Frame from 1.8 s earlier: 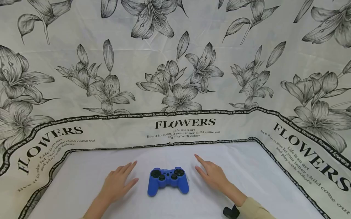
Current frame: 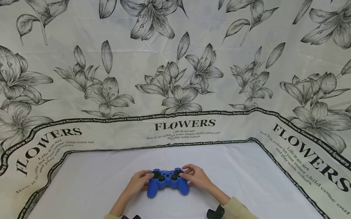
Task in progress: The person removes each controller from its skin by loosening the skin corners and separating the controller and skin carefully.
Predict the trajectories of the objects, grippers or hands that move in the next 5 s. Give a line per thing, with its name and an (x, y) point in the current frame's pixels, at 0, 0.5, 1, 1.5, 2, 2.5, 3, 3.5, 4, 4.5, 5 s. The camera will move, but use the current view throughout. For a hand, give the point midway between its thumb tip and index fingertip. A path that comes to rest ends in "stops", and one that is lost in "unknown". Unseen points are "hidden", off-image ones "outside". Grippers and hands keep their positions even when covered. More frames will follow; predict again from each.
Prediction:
black game controller: (167, 179) (167, 179) (168, 176) (168, 172) stops
blue silicone controller skin: (168, 182) (168, 182) (168, 179) (169, 175) stops
right hand: (186, 170) (185, 171) (186, 169) (187, 166) (187, 166) (187, 167) (188, 170) (188, 168) (188, 168) (189, 167) (187, 163)

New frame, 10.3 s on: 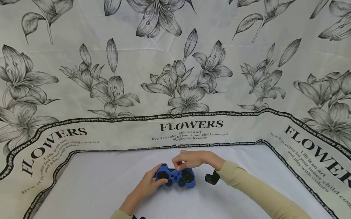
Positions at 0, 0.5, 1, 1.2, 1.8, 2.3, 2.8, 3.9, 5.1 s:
right hand: (184, 169) (185, 170) (187, 171) (188, 171) (189, 171) (192, 170) (193, 170) (197, 174) (200, 181)

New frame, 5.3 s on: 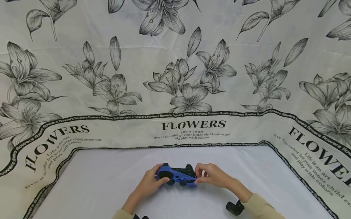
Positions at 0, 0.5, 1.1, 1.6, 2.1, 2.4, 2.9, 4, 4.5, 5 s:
left hand: (174, 170) (173, 170) (173, 170) (172, 170) (172, 170) (168, 169) (169, 164) (181, 171) (181, 176) (179, 174)
right hand: (201, 179) (208, 178) (205, 173) (195, 165) (193, 165) (193, 165) (193, 166) stops

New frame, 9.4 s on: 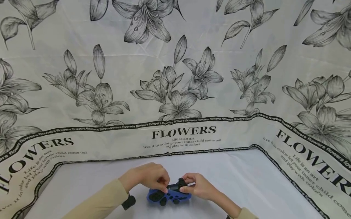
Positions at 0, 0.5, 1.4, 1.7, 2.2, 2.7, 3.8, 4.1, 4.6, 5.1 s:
left hand: (170, 189) (167, 185) (161, 185) (160, 186) (159, 186) (160, 188) (160, 195) (160, 196) (155, 200) (154, 198)

